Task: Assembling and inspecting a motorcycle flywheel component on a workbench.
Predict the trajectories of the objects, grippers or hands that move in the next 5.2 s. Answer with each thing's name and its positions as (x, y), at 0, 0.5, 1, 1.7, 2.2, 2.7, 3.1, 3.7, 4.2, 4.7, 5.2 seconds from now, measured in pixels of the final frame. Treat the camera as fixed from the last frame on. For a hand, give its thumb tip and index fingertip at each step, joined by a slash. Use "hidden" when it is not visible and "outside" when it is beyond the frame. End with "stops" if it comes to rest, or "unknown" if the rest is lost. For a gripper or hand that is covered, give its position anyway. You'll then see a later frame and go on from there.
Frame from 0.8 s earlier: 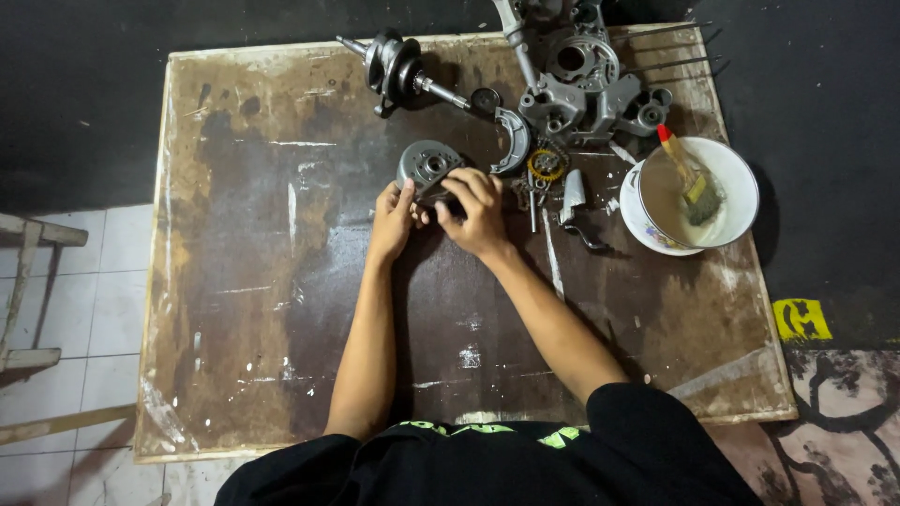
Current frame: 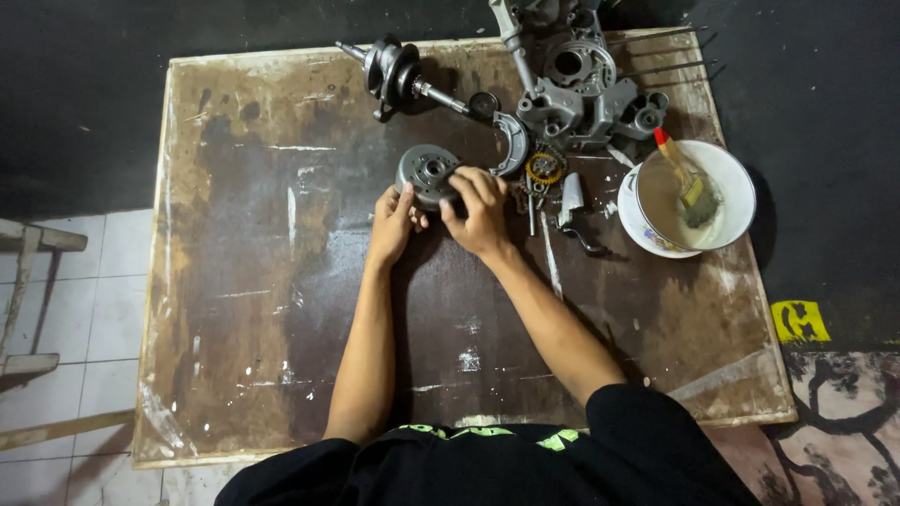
thin flat metal strip: (440, 180) (438, 188) (432, 199) (433, 196) (443, 179) (444, 181) (446, 179) (444, 181) (435, 199) (450, 176) (433, 201)
right hand: (443, 202)/(452, 179) (441, 202)/(450, 181) (436, 210)/(445, 191) (440, 208)/(448, 186) (447, 198)/(458, 178) (443, 202)/(451, 186) (445, 201)/(456, 180) (436, 208)/(452, 182) (436, 217)/(445, 195) (444, 203)/(453, 181) (440, 214)/(445, 197)

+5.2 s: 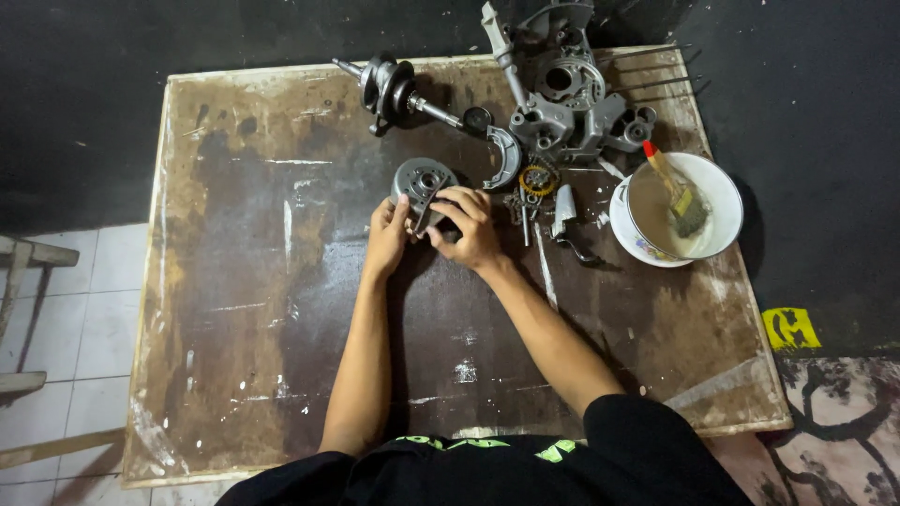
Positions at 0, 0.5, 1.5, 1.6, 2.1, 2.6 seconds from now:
thin flat metal strip: (426, 209) (446, 188) (421, 206) (423, 201) (441, 199) (440, 205)
right hand: (433, 222)/(437, 205) (443, 206)/(451, 188) (425, 228)/(430, 202) (430, 220)/(436, 193) stops

